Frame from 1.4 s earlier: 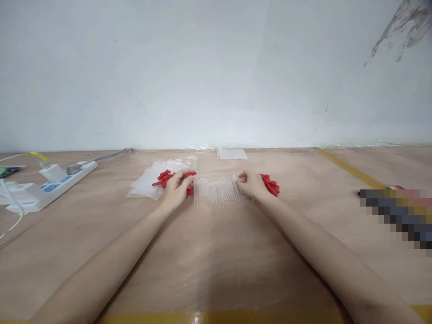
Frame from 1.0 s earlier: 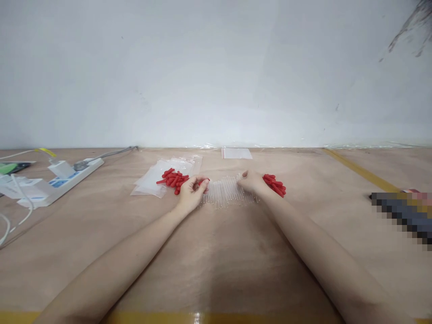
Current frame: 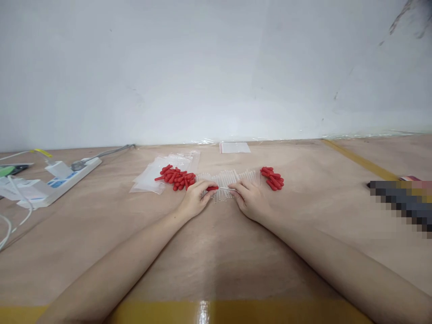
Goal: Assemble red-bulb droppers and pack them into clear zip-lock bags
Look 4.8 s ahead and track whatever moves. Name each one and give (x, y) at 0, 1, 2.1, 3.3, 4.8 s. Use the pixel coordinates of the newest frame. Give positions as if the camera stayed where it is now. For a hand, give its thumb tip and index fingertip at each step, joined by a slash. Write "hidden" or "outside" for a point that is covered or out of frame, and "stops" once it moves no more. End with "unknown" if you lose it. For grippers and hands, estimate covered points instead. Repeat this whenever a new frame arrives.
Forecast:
red rubber bulb: (212, 188) (210, 193) (212, 194) (243, 171) (243, 171)
clear dropper tube: (229, 189) (225, 193) (224, 195) (246, 184) (246, 184)
red rubber bulb: hidden hidden hidden (266, 170) (252, 160)
left hand: (215, 191)/(218, 188) (215, 196)/(217, 194) (216, 196)/(217, 196) (201, 183)/(199, 184) (240, 161)/(233, 169)
right hand: (233, 191)/(228, 188) (227, 196)/(220, 195) (222, 195)/(223, 201) (266, 167)/(268, 170) (253, 158)/(250, 162)

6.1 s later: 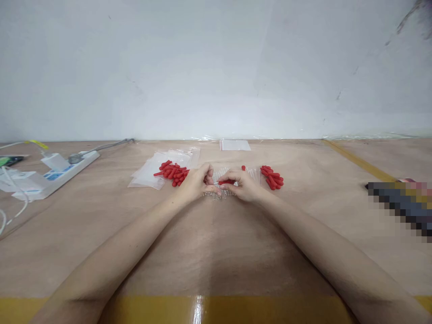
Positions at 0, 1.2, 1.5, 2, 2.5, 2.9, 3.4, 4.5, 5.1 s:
red rubber bulb: (226, 182) (229, 186) (228, 185) (228, 180) (231, 182) (230, 185) (235, 179) (263, 150) (249, 170)
clear dropper tube: (213, 182) (216, 186) (216, 185) (216, 180) (218, 181) (217, 184) (219, 180) (251, 157) (252, 181)
left hand: (223, 193)/(209, 179) (212, 185)/(218, 185) (213, 186)/(219, 184) (216, 183)/(219, 178) (210, 183)/(215, 182) (211, 185)/(214, 185) (212, 183)/(215, 182) (211, 181)/(211, 170) (211, 183)/(211, 177)
right hand: (222, 187)/(218, 185) (227, 188)/(223, 186) (227, 187)/(225, 185) (227, 183)/(224, 179) (231, 183)/(228, 184) (229, 185)/(227, 185) (230, 183)/(230, 177) (261, 138)/(261, 149) (241, 161)/(248, 165)

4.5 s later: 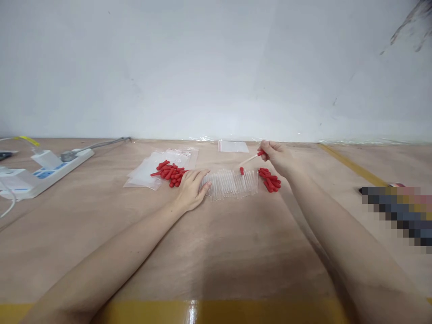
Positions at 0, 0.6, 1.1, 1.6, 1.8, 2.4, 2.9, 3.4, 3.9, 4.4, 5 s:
red rubber bulb: (262, 153) (248, 172) stops
clear dropper tube: (249, 160) (250, 184) stops
red rubber bulb: hidden hidden (262, 174) (262, 172) (263, 172) (247, 159) (229, 183) (229, 187) (228, 188) (227, 192) (227, 193)
clear dropper tube: hidden hidden hidden hidden hidden (216, 176) (213, 180) (215, 186) (216, 188) (215, 191) (215, 193)
left hand: (209, 183)/(209, 172) (209, 185)/(209, 179) (220, 179)/(213, 178) (221, 173)/(216, 175) (222, 170)/(216, 176) (222, 168)/(217, 171) (210, 183)/(216, 181) (211, 188)/(216, 185) (210, 189)/(219, 188) (207, 192)/(219, 191) (213, 193)/(219, 185)
right hand: (260, 141)/(259, 152) (239, 164)/(246, 168) (261, 172)/(265, 173) (264, 173)/(266, 173) (265, 172)/(267, 174) (247, 159)/(247, 162) (229, 187)/(222, 184) (229, 189)/(225, 189) (227, 190)/(222, 190) (226, 193)/(222, 193) (224, 195)/(220, 195)

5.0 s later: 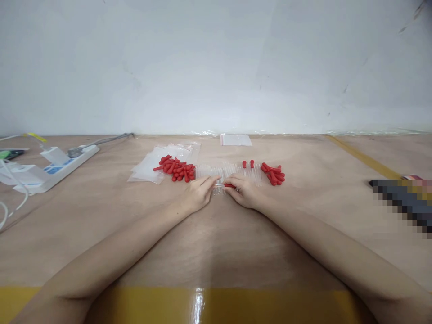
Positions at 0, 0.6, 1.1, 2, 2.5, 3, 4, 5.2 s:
red rubber bulb: (229, 185) (259, 155) (248, 165) stops
clear dropper tube: (217, 185) (258, 167) (250, 177) (250, 177) hidden hidden hidden hidden
red rubber bulb: hidden hidden hidden (275, 160) (239, 169) (231, 177) (227, 184) (228, 180)
clear dropper tube: hidden hidden hidden (223, 170) (209, 170) (217, 177) (215, 184) (214, 181)
left hand: (215, 186)/(221, 178) (210, 179)/(211, 170) (212, 179)/(212, 174) (227, 163)/(221, 165) (209, 166)/(212, 166) (213, 179)/(218, 177) (206, 186)/(217, 185) (214, 184)/(212, 176)
right hand: (226, 188)/(222, 188) (254, 148)/(253, 149) (258, 158)/(262, 157) (267, 163)/(273, 163) (237, 167)/(235, 165) (229, 179)/(225, 177) (226, 187)/(223, 186) (222, 185)/(222, 176)

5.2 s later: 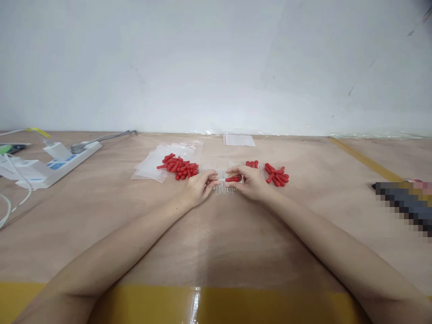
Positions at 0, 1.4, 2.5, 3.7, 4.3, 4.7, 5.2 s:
red rubber bulb: (233, 179) (258, 161) stops
clear dropper tube: (217, 180) (253, 176) (253, 176) hidden hidden hidden hidden
red rubber bulb: hidden (270, 170) (278, 158) (232, 174) (232, 180) stops
clear dropper tube: hidden hidden (231, 166) (220, 174) (220, 180) stops
left hand: (218, 183)/(217, 175) (221, 168)/(218, 168) (235, 158)/(229, 162) (217, 176)/(219, 175) (214, 181)/(220, 182) (215, 184)/(221, 184) (218, 182)/(222, 182)
right hand: (227, 184)/(226, 175) (267, 166)/(271, 174) (274, 164)/(273, 167) (232, 176)/(227, 174) (230, 183)/(227, 183) stops

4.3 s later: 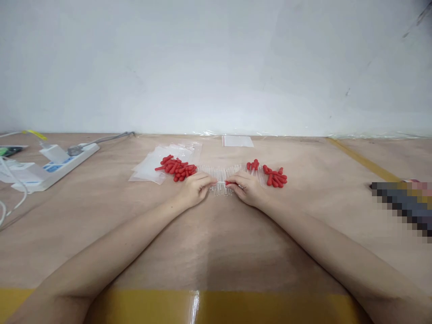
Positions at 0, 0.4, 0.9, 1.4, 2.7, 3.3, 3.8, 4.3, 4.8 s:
red rubber bulb: (230, 183) (229, 186) (231, 183) (231, 182) (266, 149) (261, 168) stops
clear dropper tube: (218, 183) (218, 185) (219, 184) (219, 182) (265, 164) (260, 180) (261, 180) (261, 180) hidden
red rubber bulb: hidden hidden hidden hidden hidden hidden (273, 160) (255, 157) (233, 177)
left hand: (213, 184)/(219, 184) (213, 186)/(219, 187) (216, 185)/(221, 185) (217, 182)/(220, 182) (211, 178)/(216, 172) (215, 178)/(215, 175) (233, 176)/(224, 171) (228, 168)/(227, 164) (215, 180)/(223, 175)
right hand: (229, 185)/(225, 185) (228, 188)/(224, 188) (226, 186)/(226, 188) (225, 189)/(223, 182) (263, 141)/(263, 144) (263, 165)/(265, 168) (264, 165)/(268, 165) (256, 154)/(256, 153) (232, 180)/(227, 176)

